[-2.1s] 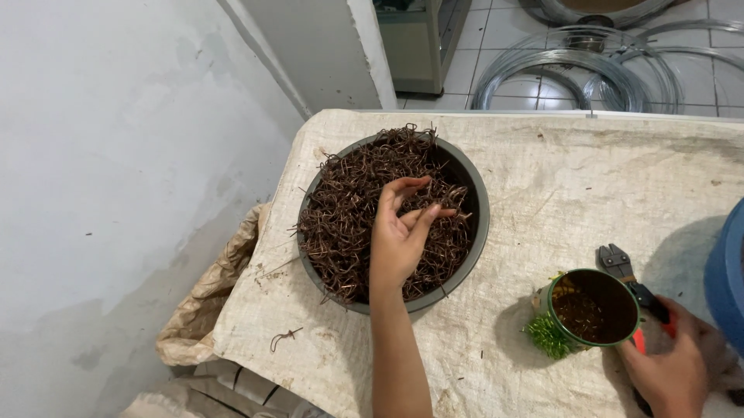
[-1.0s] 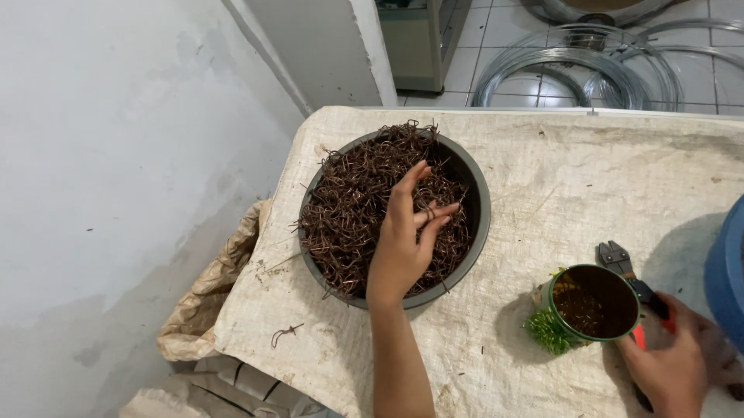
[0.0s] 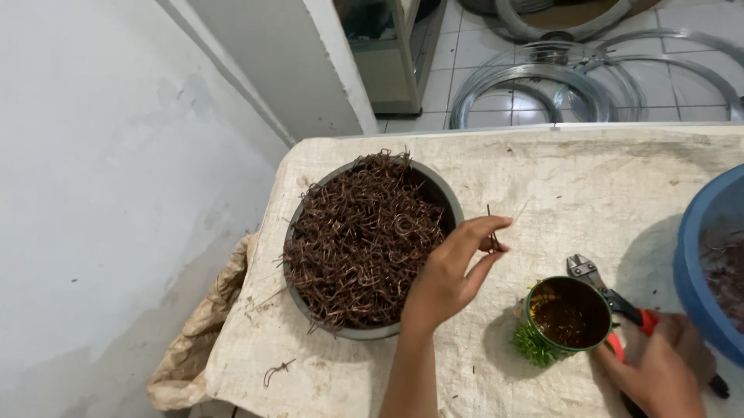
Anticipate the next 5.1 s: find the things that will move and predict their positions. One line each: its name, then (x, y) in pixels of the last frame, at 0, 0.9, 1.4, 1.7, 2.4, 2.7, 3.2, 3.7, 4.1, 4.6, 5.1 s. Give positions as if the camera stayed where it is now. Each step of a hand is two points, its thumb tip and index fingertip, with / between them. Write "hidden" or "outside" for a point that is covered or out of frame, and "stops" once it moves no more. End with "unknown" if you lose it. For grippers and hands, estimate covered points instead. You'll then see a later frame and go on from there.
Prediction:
red and black bolt cutters: (622, 313) (711, 395) (675, 381) (646, 357) (650, 352) (660, 357) (654, 354) (655, 359) (647, 358) (653, 356) (664, 353)
twisted copper wire piece: (493, 236) (562, 259) (572, 288) (567, 285) hidden hidden hidden hidden hidden hidden (566, 288)
left hand: (501, 259)/(506, 221) (558, 289)/(571, 236) (568, 303)/(586, 251) (568, 314)/(573, 255) (569, 328)/(571, 254) (573, 336)/(584, 275) (565, 338)/(581, 276) (566, 340)/(582, 282) (555, 338)/(579, 283) (560, 337)/(584, 282) (561, 315)/(585, 260)
right hand: (592, 344)/(662, 326) (704, 399)/(695, 391) (663, 414)/(685, 375) (634, 401)/(669, 341) (625, 396)/(659, 316) (677, 398)/(680, 339) (668, 393)/(673, 330) (666, 391)/(676, 344) (664, 382)/(666, 349) (669, 385)/(686, 366) (653, 385)/(677, 348)

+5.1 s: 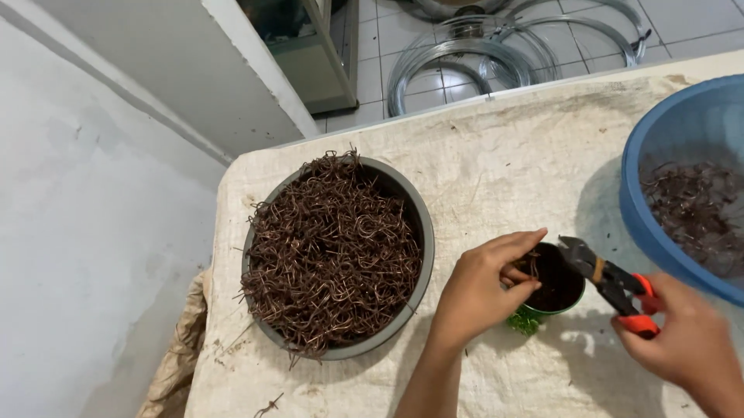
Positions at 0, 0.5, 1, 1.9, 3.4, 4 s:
red and black bolt cutters: (624, 293) (602, 258) (566, 251) (578, 259) (578, 256) (660, 335)
twisted copper wire piece: (532, 260) (543, 251) (723, 231) hidden hidden hidden
twisted copper wire piece: hidden hidden hidden hidden (454, 217) (582, 269)
left hand: (534, 288)/(544, 229) (550, 280)/(554, 231) (653, 254)/(708, 242) (383, 239)/(371, 217) (458, 239)/(446, 216) (576, 281)/(576, 268)
right hand: (621, 325)/(634, 286) (590, 287)/(603, 261) (636, 276)/(654, 250) (564, 288)/(593, 260) (565, 287)/(587, 281) (660, 390)/(612, 364)

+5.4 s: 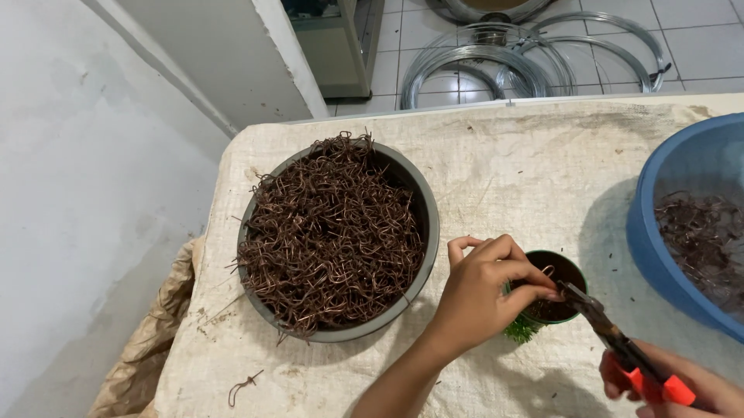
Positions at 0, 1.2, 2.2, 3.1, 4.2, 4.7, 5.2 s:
red and black bolt cutters: (634, 358) (645, 340) (638, 329) (637, 335) (630, 328) (615, 335) (613, 334)
left hand: (553, 296)/(552, 289) (550, 285)/(547, 283) (554, 283)/(549, 278) (567, 284)/(556, 281) (554, 277)/(548, 278) stops
right hand: (631, 401)/(601, 374) (611, 355)/(614, 353) (618, 351)/(604, 338) (619, 355)/(597, 346) (605, 337)/(609, 339) (601, 343)/(606, 354) (607, 349)/(611, 356)

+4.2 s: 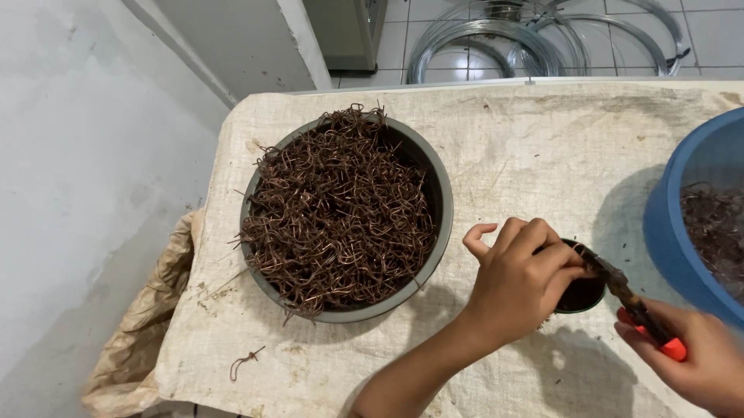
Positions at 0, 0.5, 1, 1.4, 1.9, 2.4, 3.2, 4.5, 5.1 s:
red and black bolt cutters: (645, 319) (629, 326) (628, 325) (628, 319) (629, 268) (579, 222) hidden (578, 229) (583, 227)
twisted copper wire piece: (582, 258) (585, 260) (586, 259) (587, 270) (584, 256) (664, 287) outside hidden hidden
left hand: (583, 266)/(576, 268) (579, 266)/(576, 267) (577, 265)/(575, 267) (593, 282)/(579, 274) (594, 270)/(575, 263) (673, 300)/(660, 292) outside (402, 210)/(391, 183) (421, 206)/(413, 193)
right hand: (619, 328)/(622, 330) (615, 333)/(618, 344) (620, 339)/(624, 346) (609, 330)/(622, 334) (607, 288)/(601, 268) (566, 244)/(591, 224) (583, 250)/(606, 232) (581, 240)/(591, 225) (578, 258)/(593, 222)

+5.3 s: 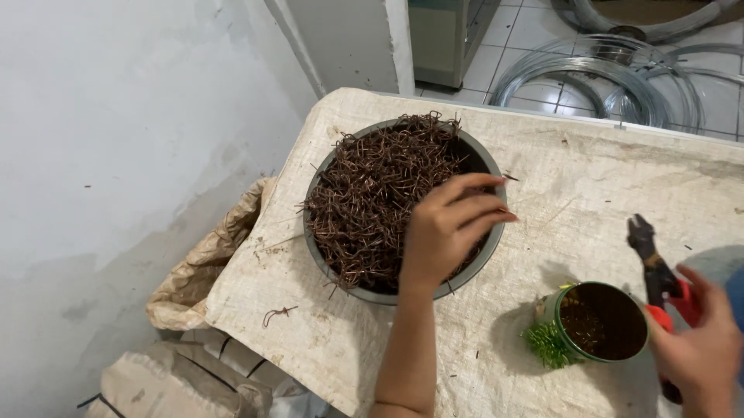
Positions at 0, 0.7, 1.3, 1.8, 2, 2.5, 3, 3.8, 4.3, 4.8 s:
red and black bolt cutters: (663, 290) (707, 348) (712, 379) (735, 405) (725, 397) (712, 396) outside (689, 404) (693, 403) (685, 402)
twisted copper wire piece: (507, 182) (624, 230) (650, 261) (644, 272) (642, 273) (663, 280) (661, 280) (683, 300) (690, 314) (689, 313)
left hand: (507, 217)/(505, 201) (604, 265)/(616, 260) (624, 296)/(640, 276) (633, 288)/(641, 279) (632, 286)/(641, 278) (651, 290)/(655, 283) (652, 286)/(653, 284) (670, 309)/(674, 299) (673, 315)/(680, 309) (671, 315)/(678, 306)
right hand: (635, 303)/(680, 267) (660, 364)/(671, 315) (637, 380)/(672, 335) (638, 402)/(662, 340) (649, 411)/(671, 348) outside/(676, 385) (695, 375)/(685, 408) outside/(672, 395) outside/(672, 382) (641, 415)/(669, 378)

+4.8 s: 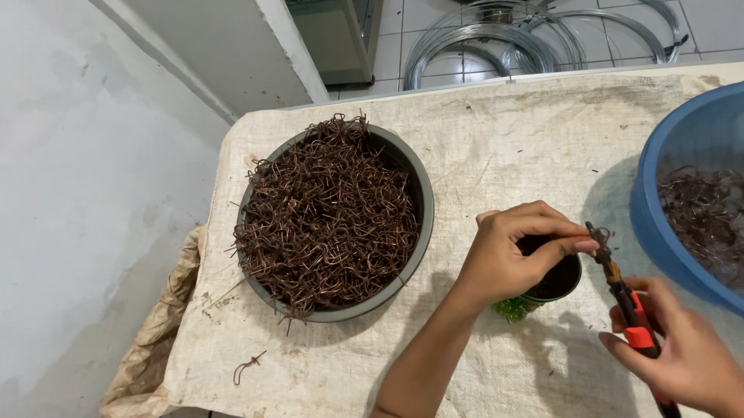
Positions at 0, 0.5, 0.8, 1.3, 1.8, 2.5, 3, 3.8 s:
red and black bolt cutters: (630, 311) (641, 291) (630, 283) (627, 282) (621, 282) (604, 272) (596, 268) (554, 204)
twisted copper wire piece: (600, 238) (608, 242) (599, 236) (589, 237) (585, 235) (577, 226) (556, 210) (582, 214)
left hand: (587, 244)/(590, 234) (593, 249)/(598, 245) (589, 243)/(591, 236) (582, 244)/(581, 236) (587, 254)/(588, 247) (575, 237)/(572, 233) (551, 221)/(553, 216) (576, 232)/(572, 224)
right hand: (600, 336)/(613, 294) (630, 315)/(627, 274) (626, 313)/(630, 259) (603, 303)/(624, 253) (601, 290)/(605, 278) (586, 280)/(600, 279) (585, 289)/(595, 278) (542, 226)/(571, 207)

